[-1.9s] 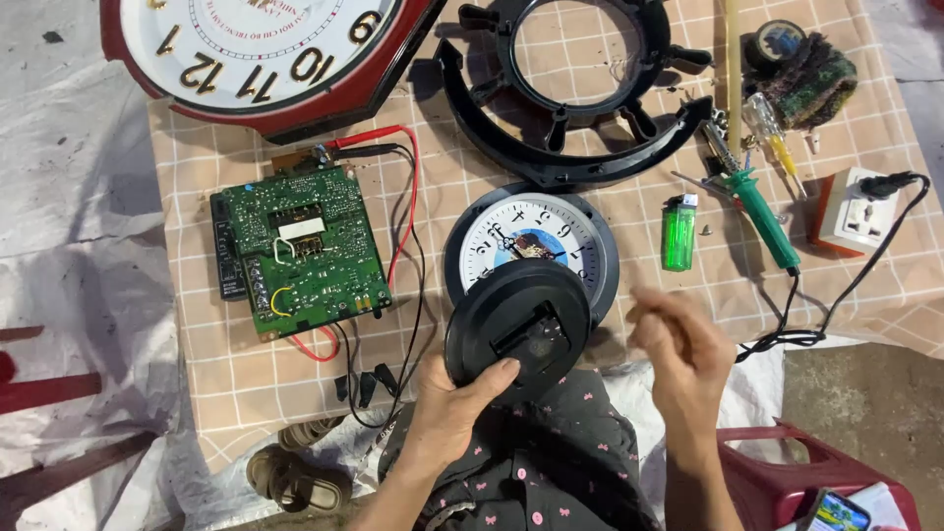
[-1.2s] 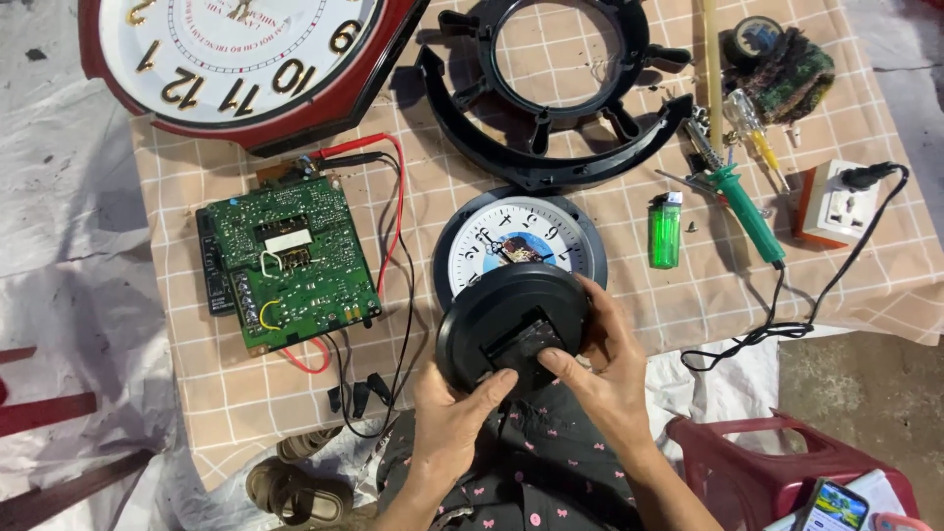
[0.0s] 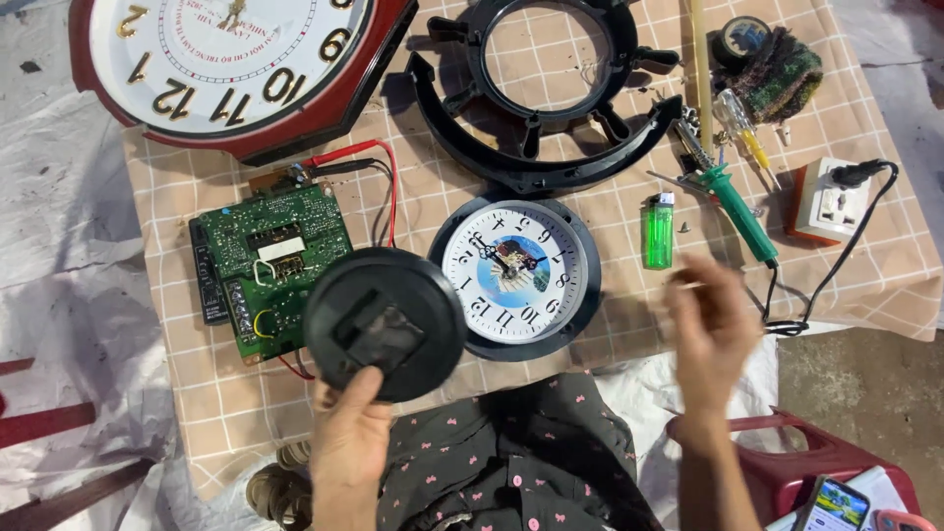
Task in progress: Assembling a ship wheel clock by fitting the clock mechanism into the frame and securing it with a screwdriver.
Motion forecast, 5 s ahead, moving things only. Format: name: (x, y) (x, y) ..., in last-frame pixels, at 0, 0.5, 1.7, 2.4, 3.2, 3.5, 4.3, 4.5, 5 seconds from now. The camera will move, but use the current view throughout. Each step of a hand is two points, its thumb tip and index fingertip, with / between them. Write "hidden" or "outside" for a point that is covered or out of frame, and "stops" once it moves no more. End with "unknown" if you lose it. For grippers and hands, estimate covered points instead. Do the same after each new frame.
black round back cover with clock mechanism: (385, 324) (351, 320) (452, 292) (460, 297) (544, 349) (553, 325) (669, 262) (686, 283) (701, 296)
white clock dial on dark round plate: (515, 273) (515, 273) (515, 273) (515, 273) (515, 273) (515, 273) (515, 273) (473, 269) (488, 279)
left hand: (377, 376)/(342, 342) (351, 371)/(307, 334) (465, 343)/(430, 306) (441, 332)/(422, 305) (538, 383)/(519, 357) (499, 357)/(474, 307) (525, 388)/(513, 312) (527, 366)/(504, 338) (508, 354)/(507, 340)
right hand: (677, 283)/(685, 260) (692, 237)/(688, 221) (698, 246)/(695, 238) (685, 250)/(683, 240) (585, 373)/(589, 324) (590, 349)/(612, 303) (706, 294)/(732, 254) (722, 314)/(753, 281) (735, 331)/(764, 296)

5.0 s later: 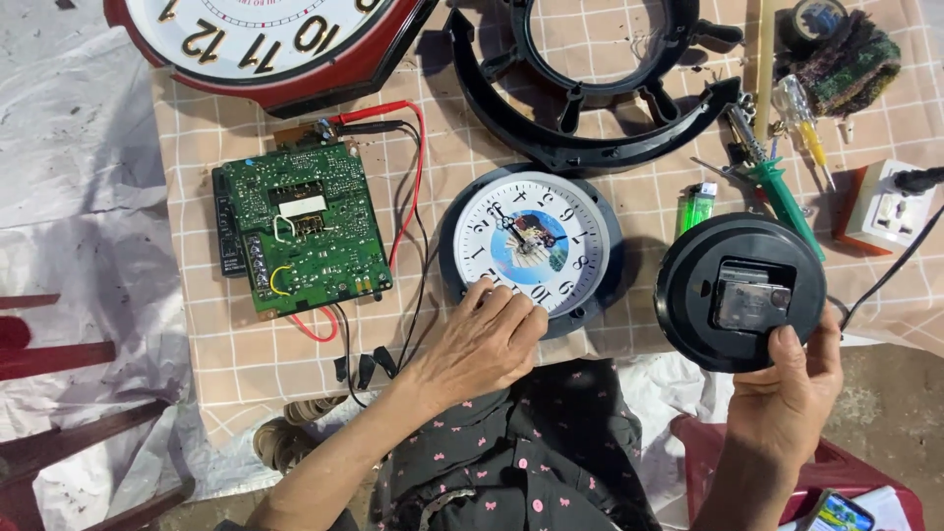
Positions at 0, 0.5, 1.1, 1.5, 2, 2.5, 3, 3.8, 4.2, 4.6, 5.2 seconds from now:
black round back cover with clock mechanism: (740, 292) (751, 299) (754, 302) (755, 301) (736, 298) (721, 295) (633, 291) (541, 329) (494, 370) (479, 319) (546, 257)
white clock dial on dark round plate: (531, 248) (539, 256) (558, 257) (533, 248) (548, 268) (552, 266) (625, 267) stops
left hand: (530, 333)/(531, 318) (519, 332)/(533, 325) (549, 385)/(515, 352) (514, 348)/(508, 320) (510, 354)/(510, 333) (513, 350)/(528, 360) (508, 350)/(527, 370) (525, 342)/(473, 275) (479, 373)/(436, 316) (428, 306)/(427, 266) (506, 229)/(501, 194)
right hand: (775, 331)/(811, 298) (786, 338)/(823, 305) (791, 343)/(828, 307) (792, 342)/(828, 306) (772, 335)/(805, 300) (756, 333)/(790, 300) (674, 321)/(705, 274) (580, 363)/(617, 309) (554, 399)/(578, 339) (607, 377)/(633, 323) (700, 342)/(712, 314)

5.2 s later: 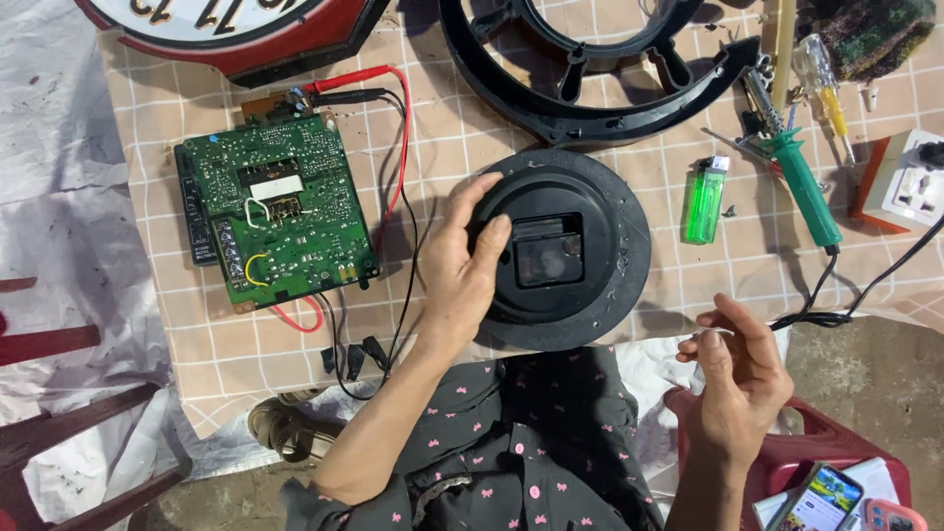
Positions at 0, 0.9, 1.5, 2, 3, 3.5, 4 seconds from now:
left hand: (503, 215)/(496, 175) (523, 216)/(497, 181) (528, 215)/(498, 181) (533, 214)/(501, 180) (533, 211)/(506, 185) (534, 210)/(505, 185) (500, 240)/(488, 209)
right hand: (710, 332)/(723, 301) (664, 310)/(669, 288) (662, 308)/(667, 287) (663, 308)/(666, 287) (663, 309)/(668, 287) (665, 310)/(667, 287) (670, 308)/(679, 288)

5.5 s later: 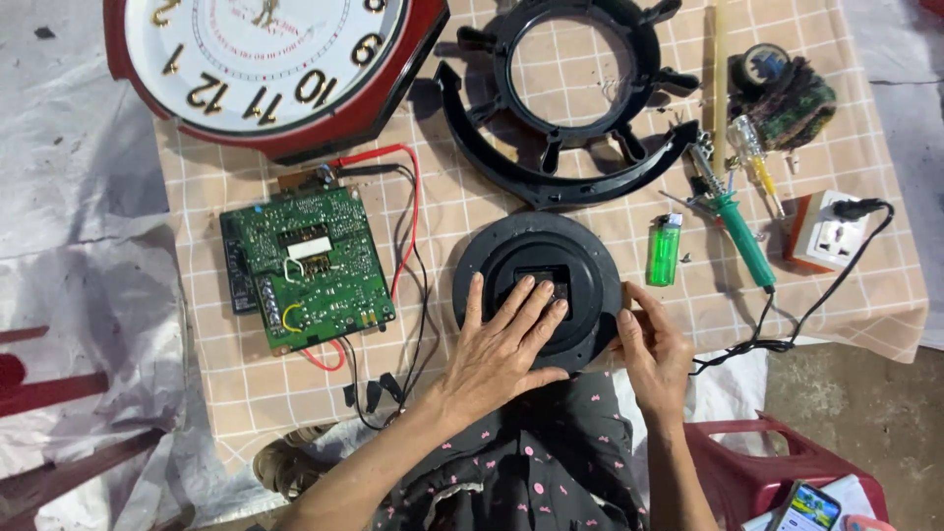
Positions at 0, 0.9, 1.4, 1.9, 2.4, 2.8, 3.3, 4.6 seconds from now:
black round back cover with clock mechanism: (540, 291) (534, 283) (544, 292) (547, 298) (583, 193) (653, 68) (809, 276) (902, 367)
white clock dial on dark round plate: (611, 295) (609, 296) (614, 302) (621, 309) (666, 209) (733, 106) (897, 283) outside
black ship wheel and anchor frame: (568, 99) (568, 99) (568, 99) (568, 99) (568, 99) (568, 99) (562, 105) (539, 227)
left hand: (573, 371)/(568, 300) (568, 366)/(566, 296) (510, 336)/(474, 267) (459, 310)/(446, 277) (484, 202)/(476, 158) (540, 59)/(540, 14) (477, 133)/(445, 130) (476, 309)/(445, 289)
right hand: (630, 311)/(633, 287) (638, 300)/(630, 281) (635, 306)/(627, 279) (630, 316)/(622, 296) (678, 208)/(680, 183) (737, 122)/(745, 84) (879, 338)/(893, 302) outside

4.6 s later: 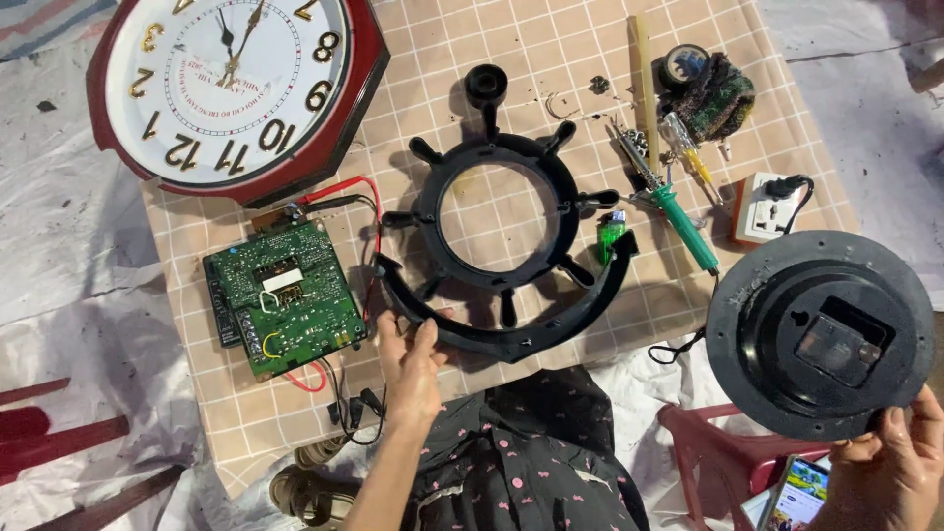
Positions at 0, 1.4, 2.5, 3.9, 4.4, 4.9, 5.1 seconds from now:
black round back cover with clock mechanism: (830, 333) (834, 352) (824, 354) (839, 361) (836, 360) (700, 275) (579, 220)
white clock dial on dark round plate: (915, 339) (934, 369) (919, 369) (940, 380) (937, 378) (795, 281) (657, 227)
left hand: (433, 320)/(407, 304) (607, 209)/(616, 218) (627, 196)/(670, 149) (654, 252)/(651, 247) (649, 252)/(662, 255) (515, 186)/(528, 188) (469, 199)/(481, 193)
right hand: (888, 411)/(911, 378) (894, 433)/(919, 412) (885, 434)/(906, 411) (902, 442)/(923, 421) (897, 446)/(923, 421) (783, 338)/(802, 296) (659, 252)/(662, 219)

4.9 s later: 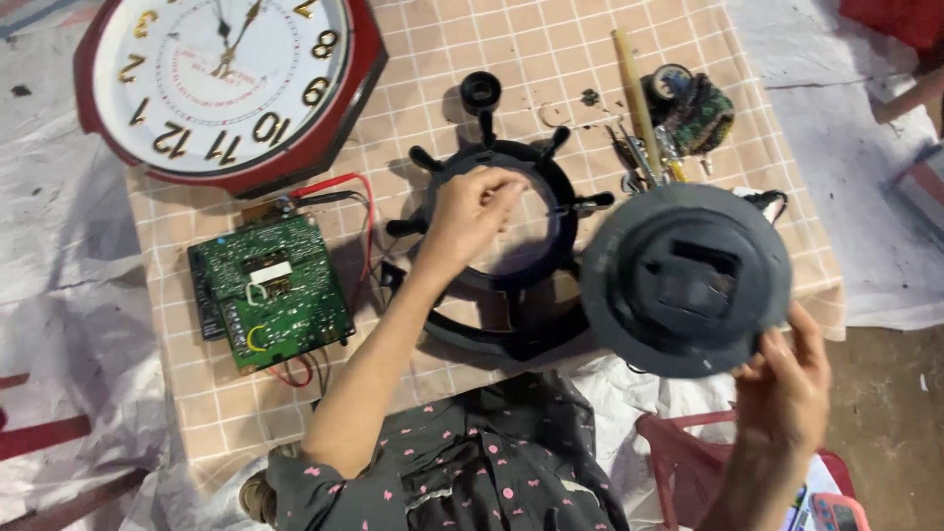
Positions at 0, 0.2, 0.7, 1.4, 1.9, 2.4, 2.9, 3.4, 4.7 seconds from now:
black round back cover with clock mechanism: (689, 279) (576, 222) (515, 180) (496, 197) (498, 203) stops
white clock dial on dark round plate: (777, 286) (651, 230) (585, 183) (561, 199) (564, 205) stops
left hand: (517, 185)/(528, 188) (470, 197)/(481, 192) (424, 183)/(428, 173) (418, 169)/(423, 156) (425, 168)/(436, 155) (430, 170)/(443, 158) (432, 170)/(443, 153) (432, 172)/(443, 154) (442, 245)/(421, 188)
right hand: (766, 340)/(783, 301) (652, 253)/(656, 223) (591, 189)/(596, 165) (561, 230)/(576, 202) (559, 243)/(566, 217) (563, 249)/(569, 216) (558, 254)/(571, 226) (558, 258)/(570, 223) (549, 281)/(578, 221)

